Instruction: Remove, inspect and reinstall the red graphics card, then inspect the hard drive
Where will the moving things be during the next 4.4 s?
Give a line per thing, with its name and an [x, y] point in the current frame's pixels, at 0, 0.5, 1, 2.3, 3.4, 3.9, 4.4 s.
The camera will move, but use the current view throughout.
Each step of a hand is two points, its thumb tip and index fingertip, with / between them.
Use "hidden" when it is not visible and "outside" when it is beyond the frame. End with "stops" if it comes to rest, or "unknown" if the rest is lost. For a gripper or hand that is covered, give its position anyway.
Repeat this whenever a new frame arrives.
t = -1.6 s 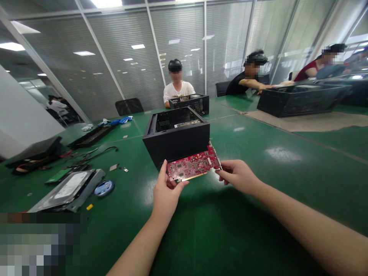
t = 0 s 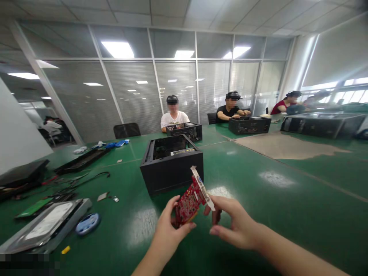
red graphics card: [190, 203] [175, 208] [182, 213] [189, 209] [192, 216] [194, 223] [207, 236]
left hand: [192, 222]/[180, 200] [190, 227]/[192, 211] [200, 237]/[190, 198] [179, 229]/[174, 192] [196, 247]/[189, 200] [194, 242]/[189, 205] [207, 249]/[206, 219]
right hand: [211, 230]/[202, 202] [199, 254]/[193, 200] [201, 238]/[197, 207] [209, 225]/[205, 197] [206, 226]/[199, 197] [208, 213]/[202, 202] [208, 220]/[206, 219]

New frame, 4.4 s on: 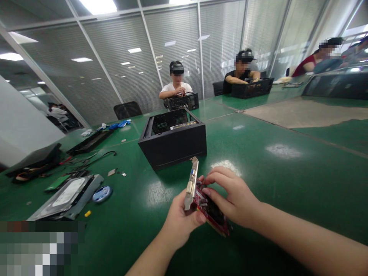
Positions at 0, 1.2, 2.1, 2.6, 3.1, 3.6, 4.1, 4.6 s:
red graphics card: [206, 205] [212, 182] stops
left hand: [205, 218]/[206, 190] [204, 209]/[188, 176] [200, 203]/[193, 183] [199, 203]/[196, 186] [198, 203]/[201, 193] [200, 205]/[199, 188] [202, 206]/[191, 180] [201, 203]/[188, 176]
right hand: [208, 191]/[205, 190] [219, 166]/[209, 169] [224, 166]/[214, 167] [225, 164]/[213, 167] [225, 164]/[212, 168] [226, 164]/[216, 167] stops

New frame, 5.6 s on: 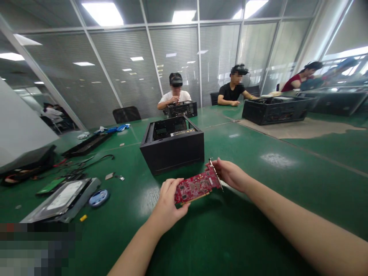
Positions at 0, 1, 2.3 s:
red graphics card: [196, 186] [200, 194] [235, 148]
left hand: [185, 202]/[185, 181] [186, 204]/[199, 188] [179, 141]/[168, 141]
right hand: [216, 160]/[209, 167] [209, 194]/[202, 185] [236, 148]/[235, 150]

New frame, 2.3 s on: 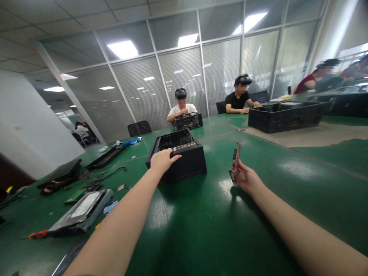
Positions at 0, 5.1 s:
red graphics card: [236, 161] [273, 111]
open black computer case: [178, 156] [185, 221]
left hand: [181, 156]/[171, 156] [188, 250]/[221, 234]
right hand: [237, 161]/[236, 163] [258, 121]/[257, 123]

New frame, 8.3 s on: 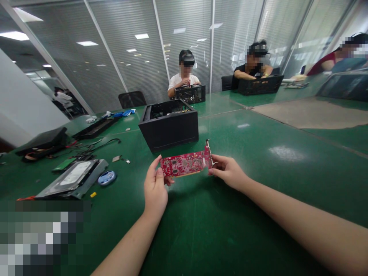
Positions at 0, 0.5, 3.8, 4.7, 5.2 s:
red graphics card: [185, 163] [186, 166] [192, 148] [185, 162] [186, 163]
left hand: [162, 169]/[160, 158] [164, 169]/[162, 159] outside/[210, 269] [160, 170]/[165, 170] [161, 171]/[166, 166]
right hand: [209, 171]/[205, 154] [210, 168]/[204, 162] [214, 159]/[210, 155] [209, 167]/[204, 159] [210, 170]/[204, 163]

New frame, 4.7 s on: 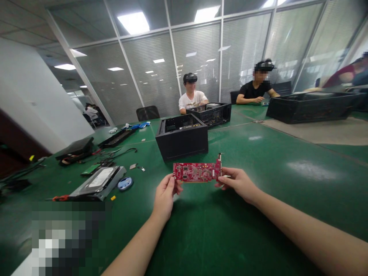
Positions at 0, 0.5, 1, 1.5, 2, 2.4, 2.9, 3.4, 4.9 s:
red graphics card: [196, 172] [197, 173] [197, 176] [204, 184] [204, 172] [198, 172] [200, 171] [200, 173] [221, 190]
left hand: [174, 178]/[178, 178] [175, 179]/[179, 175] [179, 180]/[178, 174] [182, 187]/[183, 176] [182, 180]/[186, 189] [179, 178]/[188, 189] [180, 178]/[187, 191] [180, 180]/[190, 193] [215, 232]/[227, 221]
right hand: [219, 178]/[214, 170] [220, 181]/[214, 174] [224, 171]/[217, 167] [228, 166]/[227, 174] [230, 165]/[234, 177] [225, 168]/[233, 181] [227, 168]/[235, 181] [227, 166]/[233, 180] [230, 164]/[222, 169]

